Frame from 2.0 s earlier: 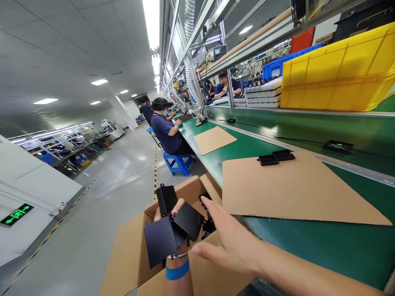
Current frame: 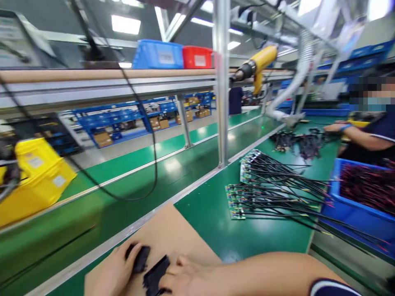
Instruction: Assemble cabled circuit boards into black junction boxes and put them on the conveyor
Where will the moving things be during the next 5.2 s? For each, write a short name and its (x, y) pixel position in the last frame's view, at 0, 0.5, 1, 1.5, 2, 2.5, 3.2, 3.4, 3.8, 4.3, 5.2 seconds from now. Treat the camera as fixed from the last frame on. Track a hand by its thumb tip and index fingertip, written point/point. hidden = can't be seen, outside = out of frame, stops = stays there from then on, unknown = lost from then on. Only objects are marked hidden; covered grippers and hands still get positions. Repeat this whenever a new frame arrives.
black junction box: (138, 257) (146, 260) (155, 264) stops
black junction box: (157, 274) (166, 282) stops
green cabled circuit board: (233, 188) (234, 188) (225, 180) (190, 189) (162, 171) (193, 245) (213, 246) (204, 239) (213, 260) (199, 266) (164, 249)
green cabled circuit board: (234, 197) (235, 197) (227, 193) (194, 192) (164, 186) (199, 273) (205, 286) (199, 260) (209, 278) (197, 283) (197, 283)
green cabled circuit board: (236, 206) (237, 205) (229, 208) (198, 194) (167, 199) outside outside (207, 279) outside outside outside
green cabled circuit board: (238, 215) (239, 214) (231, 222) (203, 198) (169, 218) outside outside outside outside hidden hidden
right hand: outside (233, 214)/(229, 200) (245, 196)/(245, 196) (219, 199)/(208, 184) (204, 225)/(220, 229) (195, 267)/(192, 258) (209, 255)/(205, 264) (209, 277)/(199, 267) (215, 280)/(205, 275) (195, 266)/(210, 275) (158, 244)/(152, 245)

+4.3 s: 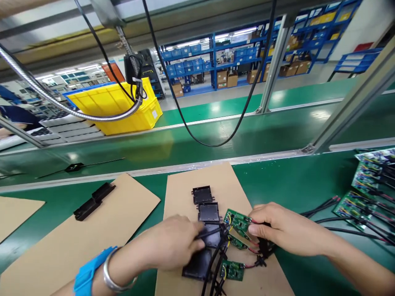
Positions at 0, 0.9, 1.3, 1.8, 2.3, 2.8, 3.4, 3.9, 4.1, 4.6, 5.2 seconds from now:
black junction box: (202, 195) (202, 195) (201, 194) (202, 198) (201, 199) (200, 198) (201, 198) (204, 199) (205, 194) (206, 197) (210, 197)
green cabled circuit board: (238, 222) (203, 186) (200, 193) (200, 196) (199, 199) (199, 198) (201, 196) (205, 198) (204, 192) (206, 196) (209, 196)
left hand: (209, 241)/(208, 236) (200, 190)/(200, 186) (195, 200)/(199, 187) (195, 204)/(200, 188) (193, 202)/(198, 189) (189, 195)/(194, 198) (186, 199)/(190, 204) (189, 196)/(193, 198) (194, 200)/(201, 195) (194, 204)/(207, 203) (198, 209)/(210, 196)
right hand: (246, 225)/(259, 242) (210, 186)/(205, 184) (209, 193)/(208, 195) (207, 197)/(207, 196) (204, 197)/(202, 197) (204, 196)/(203, 197) (201, 198)/(203, 194) (199, 198)/(197, 189) (211, 191)/(212, 185) (221, 193)/(216, 198) (219, 196)/(216, 198)

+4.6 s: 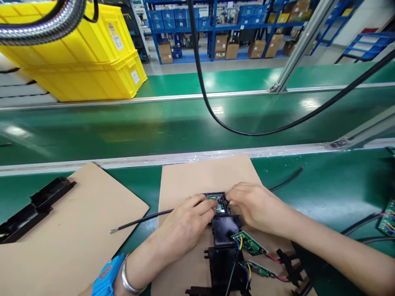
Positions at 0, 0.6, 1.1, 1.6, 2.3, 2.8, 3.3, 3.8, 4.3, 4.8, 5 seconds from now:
black junction box: (217, 204) (221, 204) (222, 205) (210, 210) (209, 211) (219, 207) (219, 198) (219, 195) (222, 201) (213, 125) (188, 133)
green cabled circuit board: (217, 204) (220, 205) (224, 208) (209, 213) (208, 215) (222, 211) (221, 200) (221, 197) (224, 203) (198, 153) (188, 133)
green cabled circuit board: (249, 243) (249, 243) (249, 243) (249, 243) (249, 243) (249, 243) (249, 243) (249, 243) (249, 243) (249, 243) (263, 247)
left hand: (201, 217)/(219, 215) (206, 223)/(223, 203) (207, 224)/(225, 201) (193, 207)/(197, 206) (196, 204)/(199, 207) (189, 202)/(193, 202) (189, 199)/(198, 190) (205, 202)/(212, 193) (211, 207)/(213, 187) (214, 144)/(212, 128) (252, 217)/(242, 195)
right hand: (240, 202)/(231, 208) (236, 204)/(231, 206) (234, 200)/(230, 207) (212, 204)/(215, 204) (210, 207)/(211, 209) (246, 189)/(243, 191) (243, 189)/(239, 190) (220, 192)/(221, 196) (264, 196)/(252, 192) (274, 258)/(273, 258) (272, 245)/(277, 261)

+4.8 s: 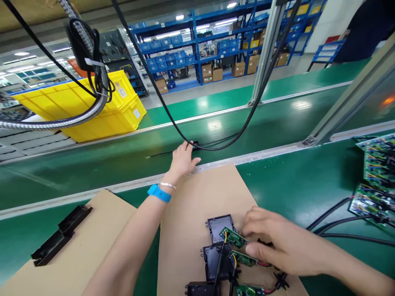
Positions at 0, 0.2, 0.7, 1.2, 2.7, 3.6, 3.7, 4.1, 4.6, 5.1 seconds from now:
black junction box: (193, 146) (171, 156) stops
black junction box: (221, 229) (221, 229) (220, 230) (220, 231) (215, 229) (213, 228) (213, 227) (213, 228) (218, 233) (221, 227)
green cabled circuit board: (179, 168) (171, 156) stops
green cabled circuit board: (233, 238) (243, 236) (212, 219) (221, 228) (215, 228) (213, 229) (214, 230) (214, 232) (219, 234) (221, 227)
left hand: (200, 159)/(197, 146) (230, 212)/(224, 196) (215, 221)/(214, 225) (211, 243)/(216, 220) (203, 230)/(203, 238) (196, 233)/(207, 231) (200, 233)/(208, 228) (200, 232)/(205, 233) (196, 234)/(206, 232) (202, 235)/(210, 227)
right hand: (249, 242)/(251, 244) (248, 233)/(253, 245) (231, 223)/(220, 217) (225, 225)/(224, 228) (218, 225)/(221, 228) (218, 225)/(219, 230) (218, 226)/(219, 230) (217, 226)/(219, 230) (208, 227)/(210, 219) (223, 213)/(224, 210)

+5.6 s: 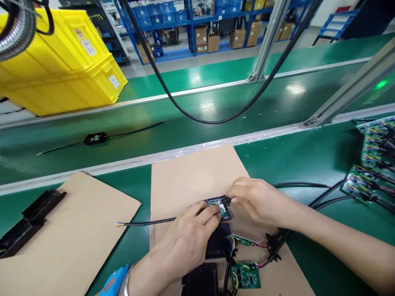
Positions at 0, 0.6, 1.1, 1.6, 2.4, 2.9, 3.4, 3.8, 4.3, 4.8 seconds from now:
black junction box: (218, 209) (196, 216) (191, 217) (195, 212) (206, 209) (217, 207) (226, 208) (229, 209) (214, 180) (136, 138)
green cabled circuit board: (219, 209) (197, 215) (191, 216) (196, 212) (206, 209) (219, 207) (230, 211) (234, 212) (215, 180) (136, 138)
left hand: (207, 230)/(223, 217) (206, 234)/(221, 222) (204, 233)/(221, 223) (202, 234)/(220, 224) (205, 233)/(221, 220) (205, 234)/(222, 216) (206, 228)/(224, 206) (211, 231)/(226, 207) (180, 180)/(182, 183) (221, 229)/(215, 198)
right hand: (236, 197)/(231, 203) (234, 208)/(239, 216) (240, 205)/(242, 219) (238, 205)/(238, 219) (235, 208)/(234, 214) (240, 205)/(232, 212) (235, 208)/(234, 214) (234, 209)/(233, 213) (242, 166)/(238, 169) (249, 235)/(254, 231)

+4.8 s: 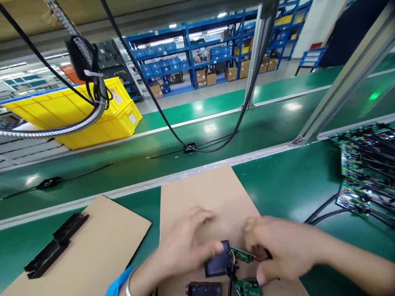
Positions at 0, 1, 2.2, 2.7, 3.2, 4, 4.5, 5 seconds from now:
black junction box: (218, 261) (208, 261) (214, 261) (215, 259) (220, 261) (219, 252) stops
green cabled circuit board: (243, 256) (214, 265) (213, 260) (215, 257) (222, 263) (221, 251) stops
left hand: (222, 242)/(216, 214) (206, 286)/(207, 252) (197, 263)/(202, 273) (193, 270)/(200, 271) (198, 257)/(200, 264) (212, 275)/(225, 268) (206, 276)/(222, 271) (205, 278)/(222, 271)
right hand: (249, 249)/(253, 245) (228, 264)/(224, 265) (216, 254)/(218, 257) (218, 261)/(218, 255) (207, 260)/(209, 245) (235, 274)/(222, 236) (247, 246)/(237, 257) (241, 247)/(240, 257)

